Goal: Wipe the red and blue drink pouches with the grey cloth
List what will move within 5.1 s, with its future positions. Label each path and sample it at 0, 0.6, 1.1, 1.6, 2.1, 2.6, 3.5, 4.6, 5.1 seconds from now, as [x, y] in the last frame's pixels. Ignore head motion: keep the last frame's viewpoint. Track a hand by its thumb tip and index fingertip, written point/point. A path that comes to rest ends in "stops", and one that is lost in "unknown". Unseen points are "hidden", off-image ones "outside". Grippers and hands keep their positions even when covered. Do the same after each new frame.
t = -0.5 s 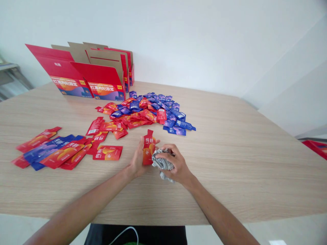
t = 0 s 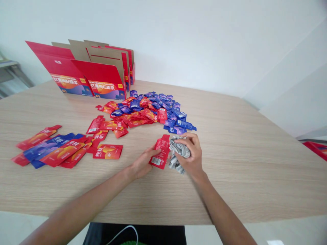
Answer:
grey striped cloth: [179, 152] [168, 156] [164, 161] [182, 149] [181, 151] [180, 151] [190, 143] [169, 152] [157, 170]
red drink pouch: [161, 152] [158, 154] [158, 149] [161, 158] [123, 171] [91, 167] [76, 172] stops
blue drink pouch: [177, 130] [177, 130] [177, 130] [177, 130] [177, 130] [177, 130] [174, 127] [159, 161] [153, 150]
left hand: [163, 150]/[166, 145] [158, 145]/[163, 147] [158, 144]/[161, 148] [162, 169]/[161, 147] [117, 179]/[123, 162] [83, 173]/[94, 157] [176, 135]/[179, 130] [156, 139]/[166, 154] [149, 138]/[156, 149]
right hand: [175, 149]/[174, 143] [165, 156]/[160, 149] [161, 162]/[156, 157] [181, 144]/[179, 136] [180, 145]/[177, 137] [179, 145]/[177, 138] [191, 137]/[190, 130] [167, 152]/[165, 147] [153, 174]/[150, 170]

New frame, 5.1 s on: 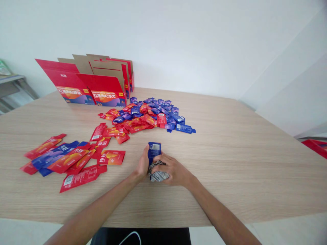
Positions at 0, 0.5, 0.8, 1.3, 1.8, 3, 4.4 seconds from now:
grey striped cloth: [159, 174] [166, 160] [158, 171] [161, 172] [173, 158] [175, 167] [174, 156]
blue drink pouch: [154, 154] [156, 166] [153, 154] [153, 155] [156, 162] [163, 157] [162, 159]
left hand: [151, 143]/[158, 153] [155, 146]/[164, 152] [147, 142]/[159, 151] [147, 143]/[159, 151] [151, 144]/[157, 142] [166, 157]/[159, 151] [159, 150]/[165, 151]
right hand: [156, 177]/[153, 174] [163, 162]/[158, 158] [157, 173]/[152, 170] [157, 175]/[154, 171] [172, 154]/[168, 148] stops

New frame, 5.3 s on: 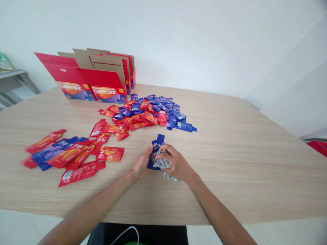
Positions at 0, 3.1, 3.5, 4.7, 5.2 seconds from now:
grey striped cloth: [165, 165] [175, 155] [170, 165] [161, 161] [168, 156]
blue drink pouch: [155, 152] [96, 158] stops
red drink pouch: [101, 142] [121, 136] [153, 161] [155, 152] [159, 167]
left hand: [153, 145]/[161, 148] [120, 128]/[120, 131] [157, 151]/[158, 150] [149, 147]/[162, 151] [157, 152]/[166, 157]
right hand: [160, 165]/[155, 160] [170, 154]/[167, 142] [164, 162]/[158, 150] [159, 164]/[156, 159] [165, 155]/[161, 149]

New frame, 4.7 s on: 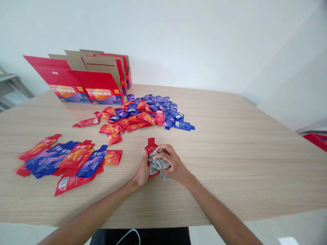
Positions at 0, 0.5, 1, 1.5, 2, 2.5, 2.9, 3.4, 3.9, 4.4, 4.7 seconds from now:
grey striped cloth: [159, 163] [166, 157] [165, 158] [161, 163] [159, 168] [157, 176] [166, 159] [174, 154] [163, 165] [167, 157] [162, 165]
red drink pouch: [152, 154] [156, 170] [155, 165] [153, 161] [153, 157] [152, 153] [156, 162] [156, 153] [156, 151] [158, 157] [155, 150]
left hand: [147, 148]/[160, 152] [155, 153]/[164, 157] unknown
right hand: [157, 165]/[154, 161] [163, 156]/[159, 150] [161, 160]/[157, 155] [158, 164]/[153, 160] [156, 171]/[152, 166] [154, 179]/[150, 174] [163, 158]/[159, 151] [171, 150]/[171, 144] [157, 166]/[153, 161] [165, 155]/[160, 149] [158, 167]/[153, 162]

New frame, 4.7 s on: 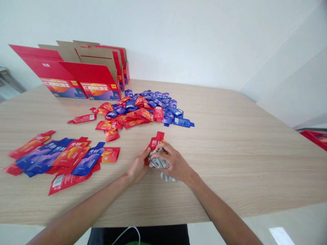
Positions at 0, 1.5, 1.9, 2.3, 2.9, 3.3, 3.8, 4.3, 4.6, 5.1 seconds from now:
grey striped cloth: [160, 163] [170, 154] [171, 152] [171, 152] [176, 148] [175, 148] [174, 148] [174, 148] [175, 148] [180, 149]
red drink pouch: [154, 148] [74, 145] [67, 155] stops
left hand: [153, 148]/[156, 140] [79, 138]/[77, 139] [78, 141]/[80, 140] [109, 127]/[115, 124] [163, 121]/[169, 116] [162, 121]/[166, 118] [160, 121]/[168, 117] [162, 126]/[171, 119] [170, 129]/[176, 123] [170, 121]/[168, 115]
right hand: [157, 164]/[152, 159] [167, 152]/[163, 144] [169, 150]/[165, 142] [169, 150]/[165, 142] [174, 146]/[171, 138] [173, 146]/[170, 138] [172, 147]/[170, 139] [172, 148]/[169, 139] [173, 147]/[170, 139] [177, 146]/[176, 138]

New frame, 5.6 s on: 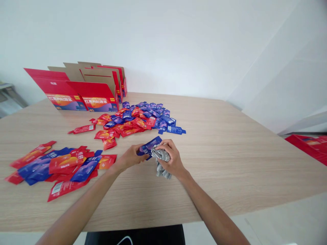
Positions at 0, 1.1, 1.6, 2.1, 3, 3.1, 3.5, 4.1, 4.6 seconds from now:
grey striped cloth: [162, 159] [156, 161] [161, 159] [155, 167] [151, 171] [151, 170] [158, 160] [162, 156] [171, 154]
blue drink pouch: [150, 146] [154, 170] [143, 163] [146, 158] [146, 152] [147, 152] [150, 167] [151, 164] [150, 162]
left hand: [150, 156]/[149, 152] [150, 154]/[153, 155] [143, 150]/[149, 154] [146, 149]/[154, 153] [145, 149]/[150, 157] [146, 150]/[150, 157] [150, 154]/[154, 160] [148, 154]/[155, 158] [151, 157]/[155, 155]
right hand: [158, 157]/[156, 150] [154, 158]/[151, 152] [160, 153]/[159, 148] [151, 166]/[147, 159] [148, 174]/[143, 170] [148, 172]/[143, 168] [156, 160]/[151, 154] [160, 154]/[156, 148] [173, 141]/[173, 139]

